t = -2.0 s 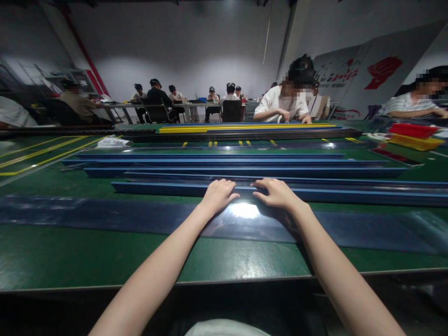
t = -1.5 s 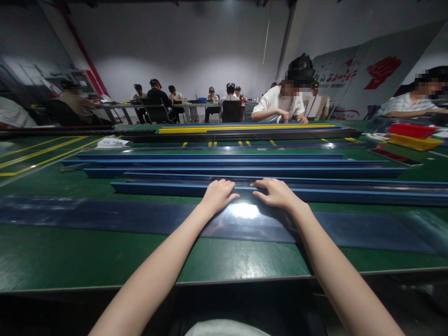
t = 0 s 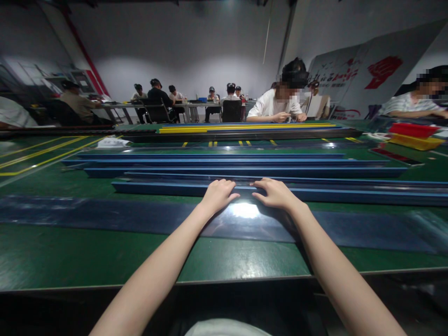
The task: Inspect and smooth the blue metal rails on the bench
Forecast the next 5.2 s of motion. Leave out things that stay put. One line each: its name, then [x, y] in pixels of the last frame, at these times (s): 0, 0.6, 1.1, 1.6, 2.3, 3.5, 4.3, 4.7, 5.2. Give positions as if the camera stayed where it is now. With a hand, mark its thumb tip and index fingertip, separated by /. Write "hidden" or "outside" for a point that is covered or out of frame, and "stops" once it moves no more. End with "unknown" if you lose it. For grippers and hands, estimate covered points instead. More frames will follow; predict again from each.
right hand: [254, 194]/[250, 186] [253, 193]/[250, 186] [253, 194]/[250, 185] [253, 193]/[251, 185] [253, 193]/[252, 185] [251, 194]/[252, 191] [251, 192]/[252, 193] [257, 191]/[258, 193] [257, 192]/[261, 192]

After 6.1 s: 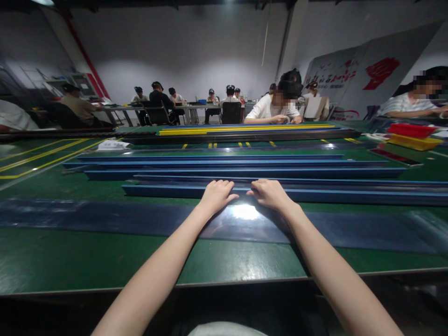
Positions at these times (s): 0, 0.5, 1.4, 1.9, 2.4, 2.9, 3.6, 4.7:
right hand: [248, 192]/[254, 193] [255, 192]/[262, 194] [252, 193]/[258, 193] [251, 194]/[257, 194] [255, 192]/[260, 194] stops

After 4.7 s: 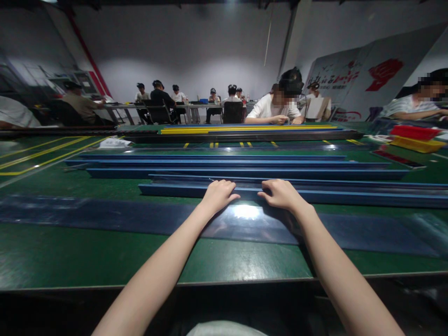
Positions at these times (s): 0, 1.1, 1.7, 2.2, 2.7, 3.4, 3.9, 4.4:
right hand: [259, 193]/[264, 194] [259, 193]/[264, 194] [259, 193]/[263, 194] [257, 195]/[259, 193] [252, 197]/[249, 189] stops

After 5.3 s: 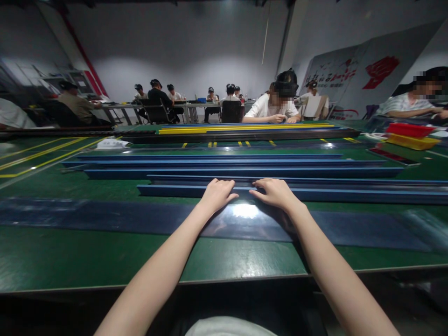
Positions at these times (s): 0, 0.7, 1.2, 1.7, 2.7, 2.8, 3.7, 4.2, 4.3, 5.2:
right hand: [250, 191]/[253, 188] [251, 192]/[250, 191] [252, 191]/[253, 192] [264, 192]/[265, 193] [251, 193]/[252, 194] [253, 193]/[254, 194] stops

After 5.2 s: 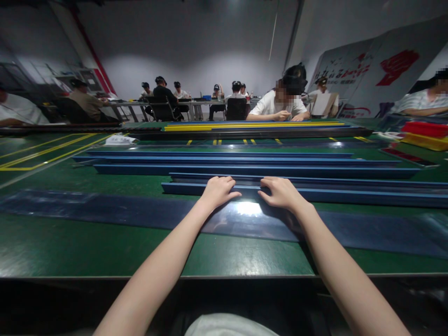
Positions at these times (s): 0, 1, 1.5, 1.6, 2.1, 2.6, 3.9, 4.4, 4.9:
long blue metal channel rail: [311, 189] [312, 189] [311, 189] [311, 189] [312, 189] [312, 189] [319, 188] stops
right hand: [260, 192]/[262, 192] [254, 190]/[261, 192] [254, 190]/[260, 192] [254, 190]/[260, 192] [254, 190]/[260, 192] [254, 190]/[261, 192] [262, 187]/[269, 191] [269, 188]/[275, 191] [253, 190]/[259, 191]

